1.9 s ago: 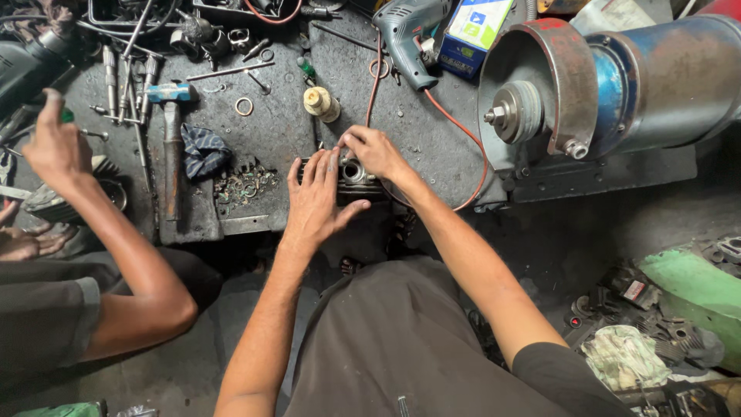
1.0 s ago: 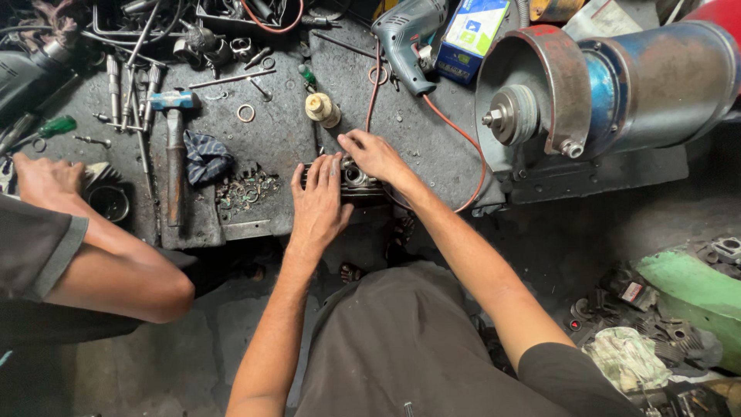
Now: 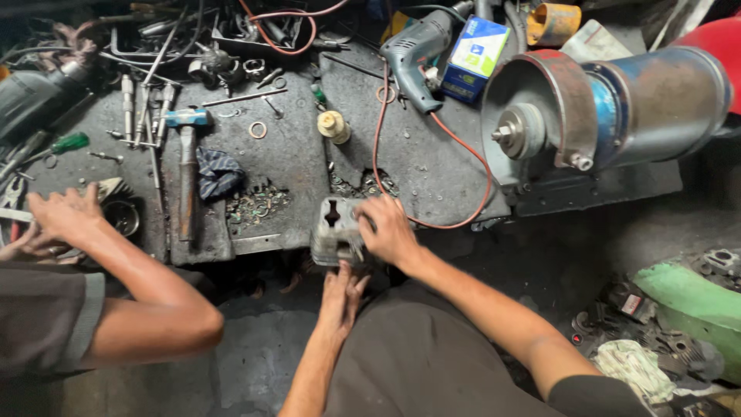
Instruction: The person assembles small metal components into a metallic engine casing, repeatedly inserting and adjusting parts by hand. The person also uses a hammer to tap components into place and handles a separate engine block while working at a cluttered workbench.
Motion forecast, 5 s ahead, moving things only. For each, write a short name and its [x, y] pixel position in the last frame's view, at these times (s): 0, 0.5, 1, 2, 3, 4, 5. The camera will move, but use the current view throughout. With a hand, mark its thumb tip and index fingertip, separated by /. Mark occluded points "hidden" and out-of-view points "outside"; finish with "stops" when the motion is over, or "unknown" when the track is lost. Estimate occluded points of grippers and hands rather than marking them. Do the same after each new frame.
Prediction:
finned metal cylinder head: [345, 233] [350, 246] [348, 245] [354, 226] [355, 223] [362, 218] [353, 205]
left hand: [345, 259]/[345, 254] [345, 265]/[343, 255] [344, 261]/[341, 252] [353, 238]/[364, 236] [352, 238]/[356, 233] [365, 239]/[349, 206] [334, 198]/[327, 197]
right hand: [362, 222]/[360, 217] [360, 259]/[357, 252] [362, 258]/[359, 252] [368, 229]/[368, 217] [349, 204]/[341, 179] [429, 151]/[428, 142] [402, 152]/[393, 124]

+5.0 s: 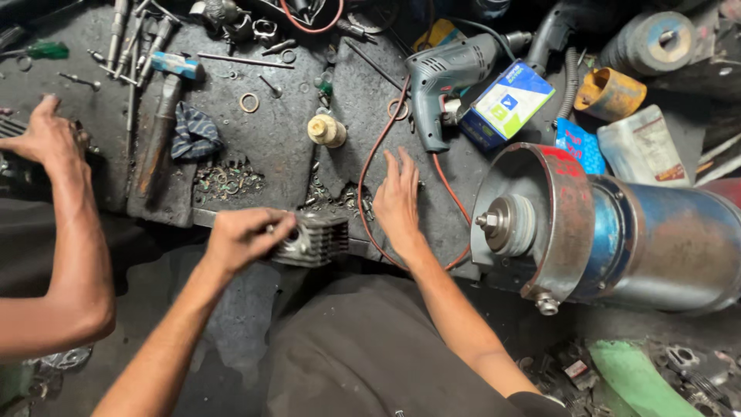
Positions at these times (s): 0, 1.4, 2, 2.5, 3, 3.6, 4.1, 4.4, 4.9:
finned metal cylinder head: [308, 237] [306, 206] [315, 206] [315, 206] [315, 206] [311, 203] stops
small cream plastic bottle: [326, 131] [326, 131] [364, 86] [381, 45] [390, 39] stops
steel engine valve: [419, 184] [419, 184] [419, 184] [419, 184] [419, 184] [419, 184] [419, 184] [419, 184] [351, 182]
left hand: [290, 223]/[285, 217] [295, 171]/[286, 160] [357, 101]/[345, 79] [390, 60]/[368, 18] [373, 85]/[364, 49] [278, 165]/[277, 155] [291, 154]/[294, 144] [295, 155]/[300, 146] [348, 165]/[355, 159]
right hand: [389, 185]/[388, 154] [391, 157]/[389, 135] [392, 160]/[397, 137] [394, 161]/[397, 137] [386, 180]/[389, 156] [391, 200]/[400, 184] [376, 187]/[382, 185] [384, 193]/[386, 184] [353, 193]/[356, 188]

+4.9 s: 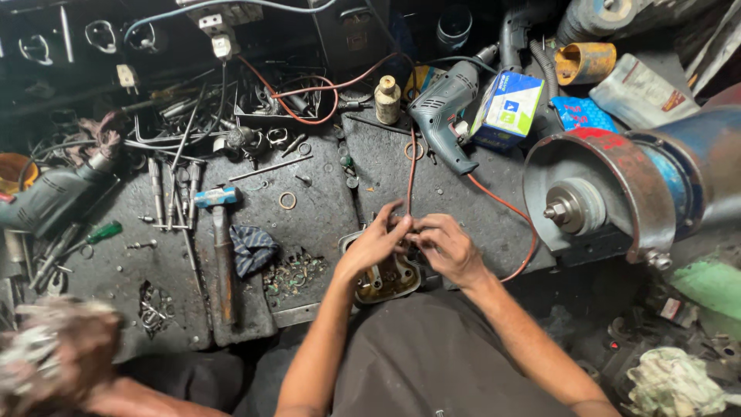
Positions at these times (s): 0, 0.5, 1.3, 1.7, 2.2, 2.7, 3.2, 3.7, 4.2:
finned metal cylinder head: [383, 268] [383, 268] [381, 263] [381, 263] [394, 253] [389, 254] [388, 254] [391, 253] [395, 250]
steel engine valve: [410, 229] [396, 142] [380, 150] stops
left hand: [404, 216]/[404, 208] [396, 136]/[397, 135] [352, 234]/[349, 225] [361, 238]/[352, 223] [373, 228]/[368, 219] [356, 224]/[351, 214] [347, 228]/[332, 216] [376, 232]/[356, 213] [389, 240]/[373, 215]
right hand: [422, 239]/[425, 233] [436, 193]/[440, 183] [433, 189]/[436, 174] [437, 196]/[435, 185] [433, 217]/[426, 195] [396, 234]/[399, 216] [406, 231]/[400, 219] [399, 248]/[394, 230] [402, 238]/[398, 229]

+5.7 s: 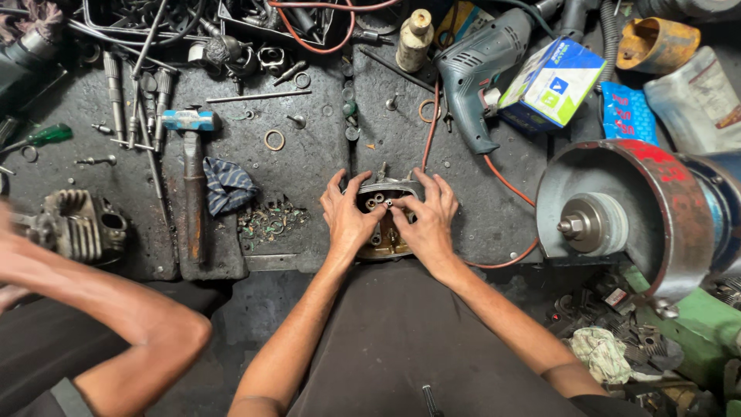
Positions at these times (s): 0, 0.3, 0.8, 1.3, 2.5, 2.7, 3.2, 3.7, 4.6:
finned metal cylinder head: [388, 219] [388, 217] [388, 217] [389, 212] [385, 198] [387, 198] [387, 200] [387, 210] [387, 219]
right hand: [398, 210]/[399, 204] [399, 204]/[414, 174] [396, 206]/[404, 179] [396, 205]/[399, 178] [394, 198]/[399, 174] [396, 198]/[400, 178] [395, 202]/[396, 179] [396, 203]/[394, 180] [390, 202]/[389, 177]

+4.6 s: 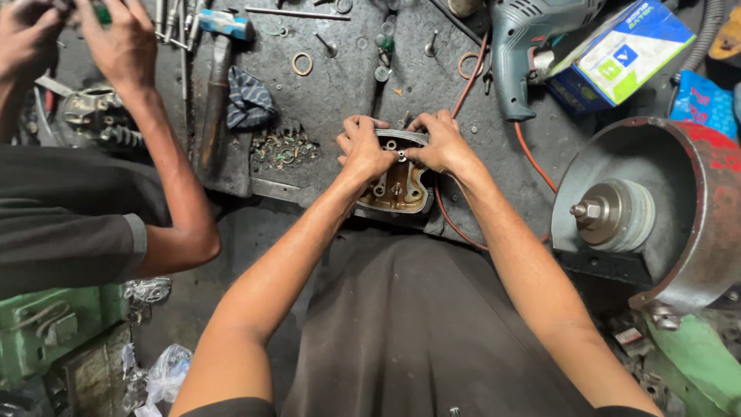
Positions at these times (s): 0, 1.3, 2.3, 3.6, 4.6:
finned metal cylinder head: [396, 173] [397, 171] [393, 172] [387, 172] [368, 191]
left hand: [399, 156]/[381, 126] [401, 156]/[383, 123] [396, 159]/[378, 125] [347, 143]/[356, 125] [278, 111]/[335, 108]
right hand: [404, 156]/[410, 130] [402, 156]/[413, 128] [402, 154]/[411, 130] [427, 146]/[429, 126] [441, 193]/[445, 139]

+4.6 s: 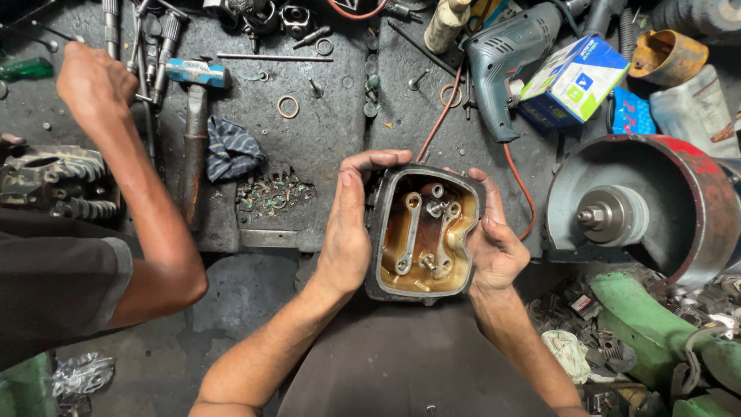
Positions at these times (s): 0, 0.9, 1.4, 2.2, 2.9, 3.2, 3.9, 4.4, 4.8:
finned metal cylinder head: [426, 234] [409, 235] [384, 199] [385, 196] [385, 189] stops
long thin metal rod tool: hidden hidden hidden [409, 54] [376, 214] [374, 214] [371, 216] [375, 208] [375, 205]
left hand: [345, 173]/[389, 161] [351, 178]/[354, 167] [351, 191]/[349, 175] [352, 178]/[347, 173] [341, 176]/[341, 171] stops
right hand: [490, 224]/[472, 171] [461, 212]/[456, 169] [416, 172]/[415, 148] [420, 86]/[416, 83] [358, 296]/[389, 284] [353, 291]/[384, 287] [351, 282]/[380, 283] [350, 275]/[379, 277] [351, 271]/[377, 273]

